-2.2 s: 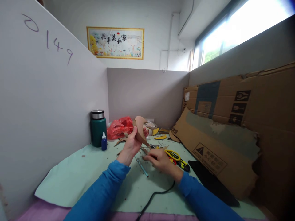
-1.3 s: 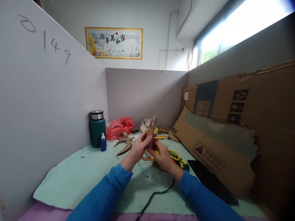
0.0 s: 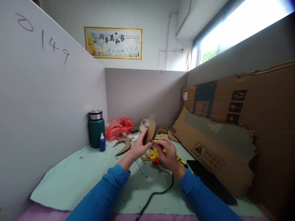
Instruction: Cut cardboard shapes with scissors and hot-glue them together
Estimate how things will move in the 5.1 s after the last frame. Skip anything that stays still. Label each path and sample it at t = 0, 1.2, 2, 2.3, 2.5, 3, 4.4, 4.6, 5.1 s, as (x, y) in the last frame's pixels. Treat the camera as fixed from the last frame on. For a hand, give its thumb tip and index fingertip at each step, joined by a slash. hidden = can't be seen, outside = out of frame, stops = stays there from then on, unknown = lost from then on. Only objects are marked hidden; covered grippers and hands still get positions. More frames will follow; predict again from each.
curved layered cardboard shape: (151, 130) (146, 128) (147, 129) (147, 129) (147, 129) (147, 129) (142, 127) stops
yellow hot glue gun: (156, 157) (156, 157) (156, 157) (156, 157) (156, 157) (156, 157) (164, 131) (163, 132) (159, 136)
left hand: (153, 142)/(149, 128) (150, 135)/(147, 128) (149, 135)/(147, 128) (150, 135)/(147, 128) (149, 135)/(146, 128) (149, 135)/(146, 128) (145, 134)/(142, 127) stops
right hand: (157, 146)/(155, 144) (160, 141)/(164, 149) (165, 143)/(169, 146) (165, 138)/(168, 145) (166, 138)/(168, 144) (165, 143)/(170, 146) (162, 139)/(166, 144) (161, 141)/(161, 144) (158, 145)/(156, 144)

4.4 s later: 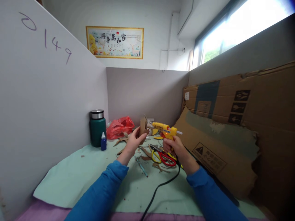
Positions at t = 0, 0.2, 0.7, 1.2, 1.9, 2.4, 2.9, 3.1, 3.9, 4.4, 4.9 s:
yellow hot glue gun: (166, 130) (164, 132) (161, 136) stops
right hand: (163, 139)/(167, 144) (162, 141)/(162, 143) (159, 145)/(157, 144) (159, 145)/(158, 143) (160, 143)/(160, 144) stops

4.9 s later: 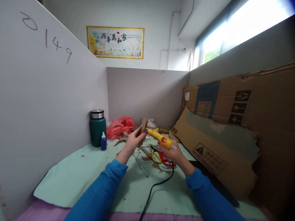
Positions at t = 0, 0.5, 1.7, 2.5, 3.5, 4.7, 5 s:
curved layered cardboard shape: (144, 128) (143, 128) (154, 133) (154, 133) (155, 133) (146, 128) (146, 129)
yellow hot glue gun: (161, 138) (160, 139) (169, 136) (168, 136) (168, 137) (160, 150) (160, 151)
left hand: (146, 133)/(145, 126) (145, 132)/(145, 127) (157, 141)/(153, 133) (157, 143)/(152, 132) (156, 142)/(152, 132) (145, 131)/(148, 131) (146, 131)/(149, 134)
right hand: (159, 144)/(161, 145) (158, 145)/(162, 147) (160, 139)/(164, 137) (160, 139)/(163, 138) (159, 140)/(163, 138) (160, 154)/(163, 152) (155, 148)/(159, 147)

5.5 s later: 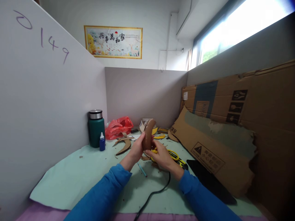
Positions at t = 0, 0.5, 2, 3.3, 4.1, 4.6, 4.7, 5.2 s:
curved layered cardboard shape: (148, 134) (148, 135) (135, 133) (136, 130) (134, 134) (136, 135) stops
yellow hot glue gun: (156, 152) (156, 152) (156, 152) (165, 144) (168, 126) (158, 139) (157, 140) (155, 141)
small cardboard strip: hidden hidden (145, 136) (147, 146) stops
left hand: (145, 132)/(153, 136) (144, 131)/(153, 134) (137, 131)/(137, 128) (138, 132)/(137, 127) (136, 132)/(137, 130) (140, 134)/(139, 128) (140, 134)/(140, 128) (142, 136)/(142, 129)
right hand: (146, 151)/(148, 144) (145, 153)/(148, 147) (148, 142)/(145, 141) (161, 143)/(165, 146) (162, 133)/(160, 130) (152, 145)/(153, 148) (151, 146)/(153, 150) (150, 147)/(153, 151)

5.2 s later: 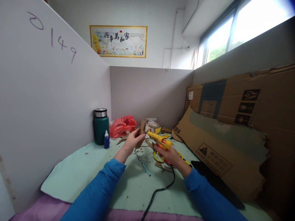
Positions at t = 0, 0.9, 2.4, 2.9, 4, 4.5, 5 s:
yellow hot glue gun: (160, 140) (160, 140) (162, 138) (160, 140) (163, 136) (168, 148) (166, 148)
right hand: (154, 146)/(157, 150) (155, 146)/(158, 150) (156, 144)/(160, 149) (156, 145)/(160, 150) (159, 141)/(162, 145) (165, 152)/(171, 151) (161, 145)/(164, 146)

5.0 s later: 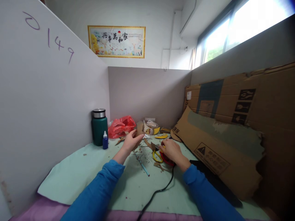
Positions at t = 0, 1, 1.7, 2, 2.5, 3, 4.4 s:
curved layered cardboard shape: (139, 133) (135, 142) (126, 150) stops
yellow hot glue gun: (165, 148) (166, 151) (165, 150) (163, 150) (153, 152) stops
red and yellow handled scissors: (161, 154) (161, 154) (161, 154) (161, 154) (166, 154) (167, 151) (158, 146)
small cardboard strip: (150, 145) (152, 145) (145, 136) (146, 134) (145, 135) (143, 133) (141, 133)
left hand: (144, 135)/(140, 129) (140, 150)/(134, 139) (146, 137)/(145, 138) (146, 136)/(146, 136) (145, 136)/(146, 135) (144, 133)/(143, 132) (144, 133)/(144, 136)
right hand: (160, 145)/(163, 146) (154, 143)/(155, 141) (163, 150)/(168, 151) (163, 154)/(166, 151) (165, 152)/(168, 152) (175, 148)/(175, 143) (154, 149)/(153, 139)

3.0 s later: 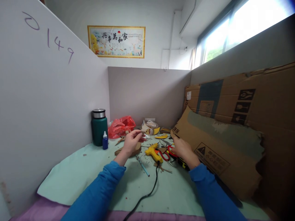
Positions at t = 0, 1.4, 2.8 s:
red and yellow handled scissors: (167, 152) (158, 146) (177, 156)
small cardboard strip: (142, 133) (141, 133) (152, 142)
left hand: (144, 133)/(143, 132) (144, 134)/(144, 136) (151, 144)/(154, 144)
right hand: (175, 148)/(175, 143) (154, 150)/(153, 139) (154, 143)/(153, 146)

